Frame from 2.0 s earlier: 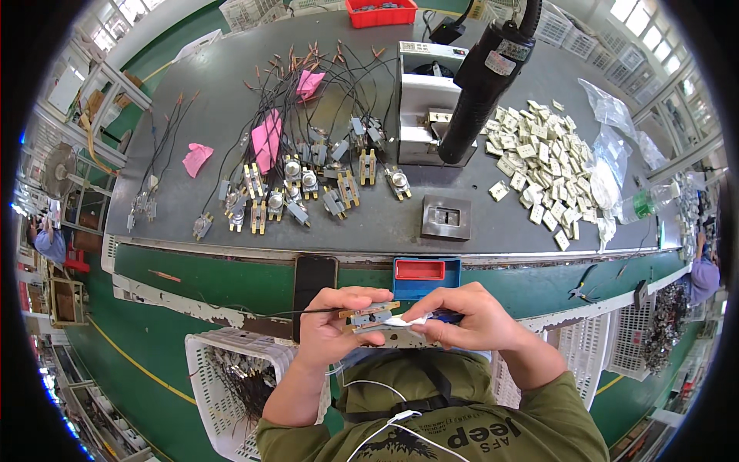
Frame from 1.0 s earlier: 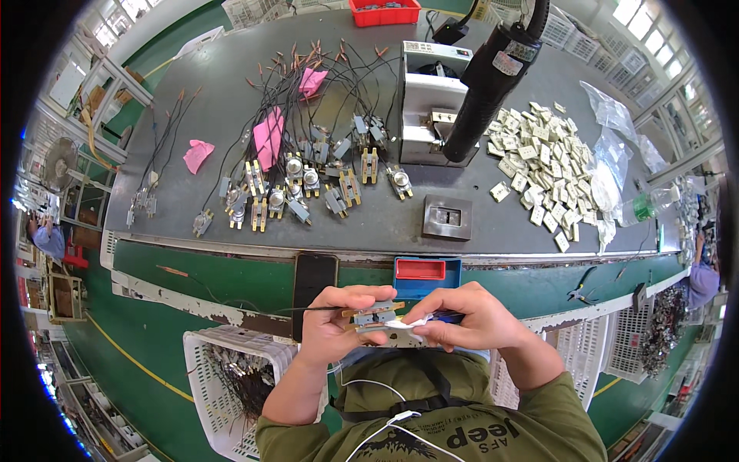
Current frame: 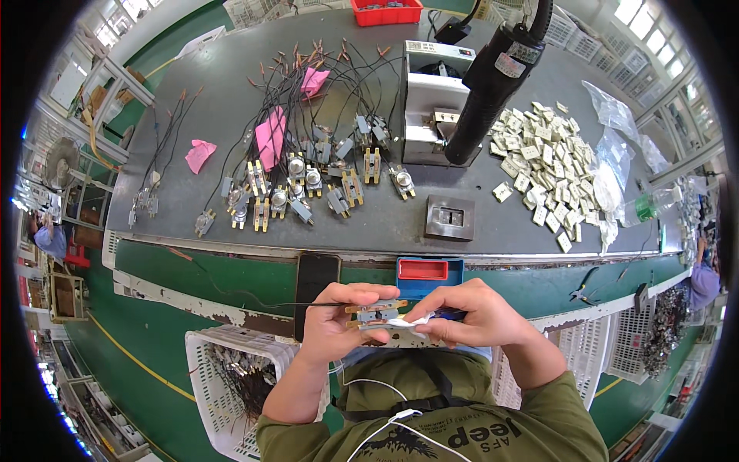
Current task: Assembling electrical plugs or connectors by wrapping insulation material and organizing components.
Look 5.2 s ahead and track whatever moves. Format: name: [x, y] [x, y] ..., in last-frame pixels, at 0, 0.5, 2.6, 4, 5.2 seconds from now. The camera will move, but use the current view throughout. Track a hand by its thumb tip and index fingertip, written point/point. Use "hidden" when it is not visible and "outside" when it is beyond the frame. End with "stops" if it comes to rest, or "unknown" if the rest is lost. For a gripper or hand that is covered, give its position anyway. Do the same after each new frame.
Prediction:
white cloth: [408, 321] [407, 323] [455, 277] [404, 269] [428, 273]
small blue-handled screwdriver: [449, 314] [451, 315] hidden [449, 275] hidden
left hand: [388, 342]/[370, 300] [387, 348]/[368, 302] [230, 369]/[236, 366] [401, 263]/[403, 257] [400, 257]/[400, 245]
right hand: [422, 329]/[412, 321] [424, 329]/[413, 322] [460, 277]/[458, 274] [414, 285]/[416, 259] [455, 264]/[455, 266]

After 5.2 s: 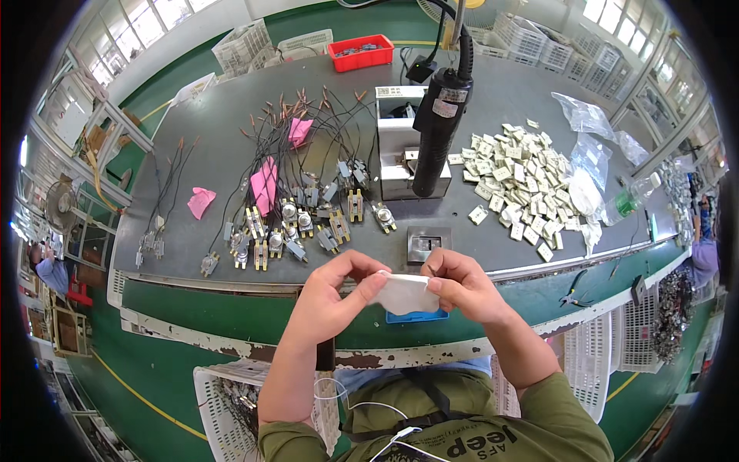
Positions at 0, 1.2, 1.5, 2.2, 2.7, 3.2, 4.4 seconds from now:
white cloth: [406, 293] [379, 282] [389, 267] [379, 271] [373, 278] [341, 273] [356, 265]
left hand: [380, 281]/[380, 271] [349, 263]/[351, 259] [356, 259]/[352, 257] [360, 254]/[348, 242] [366, 255]/[355, 248] [348, 255]/[341, 245] [354, 253]/[346, 246]
right hand: [429, 283]/[430, 285] [421, 252]/[409, 254] [434, 241]/[422, 239] [413, 265]/[403, 269] [411, 266]/[398, 269] [397, 320]/[372, 291] [344, 312]/[324, 301]

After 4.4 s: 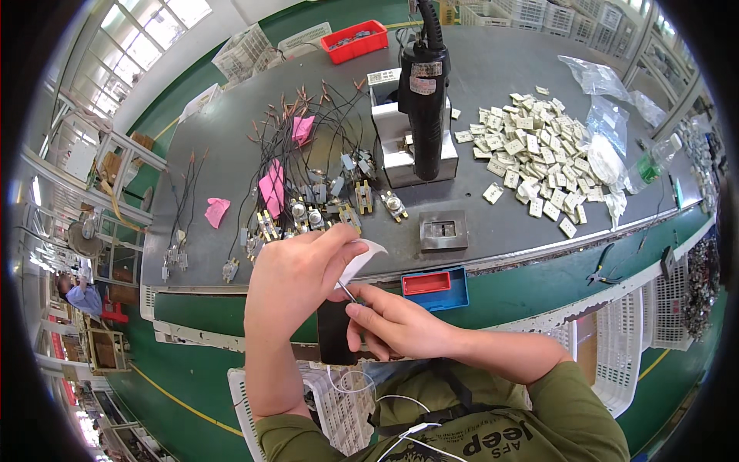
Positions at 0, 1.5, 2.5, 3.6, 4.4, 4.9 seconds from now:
white cloth: [359, 261] [386, 283] [394, 260] [395, 284] [442, 280] [442, 285]
small blue-handled screwdriver: [352, 298] hidden hidden [424, 294] [470, 289] [472, 295]
metal thermostat switch with black wire: [348, 163] [348, 163] [348, 163] [348, 163] [317, 232] [301, 272]
left hand: [355, 249]/[347, 243] [357, 279]/[354, 275] [405, 292]/[388, 261] [379, 283]/[378, 271] [345, 175]/[340, 160] [301, 270]/[281, 237]
right hand: [352, 309]/[335, 299] [390, 289]/[378, 301] [409, 264]/[396, 247] [395, 297]/[390, 276] [445, 289]/[442, 279] [445, 292]/[442, 283]

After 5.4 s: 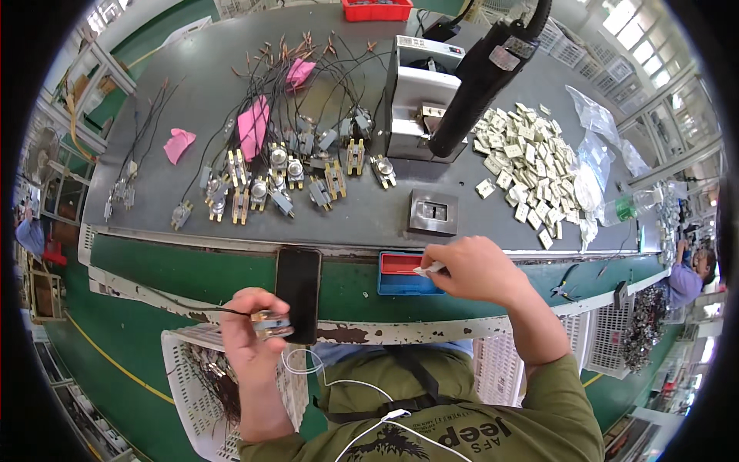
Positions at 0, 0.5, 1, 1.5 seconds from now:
white cloth: [427, 268] [426, 264] [410, 305] [411, 315]
small blue-handled screwdriver: [459, 292] [455, 299] [451, 306] [446, 313]
metal thermostat switch with black wire: [271, 325] [308, 308] [357, 313] [370, 330]
left hand: [277, 345]/[240, 289] [327, 334]/[291, 298] [364, 337]/[338, 297] [373, 353]/[352, 313]
right hand: [436, 273]/[433, 264] [438, 267]/[431, 260] [421, 314]/[409, 302] [412, 327]/[401, 315]

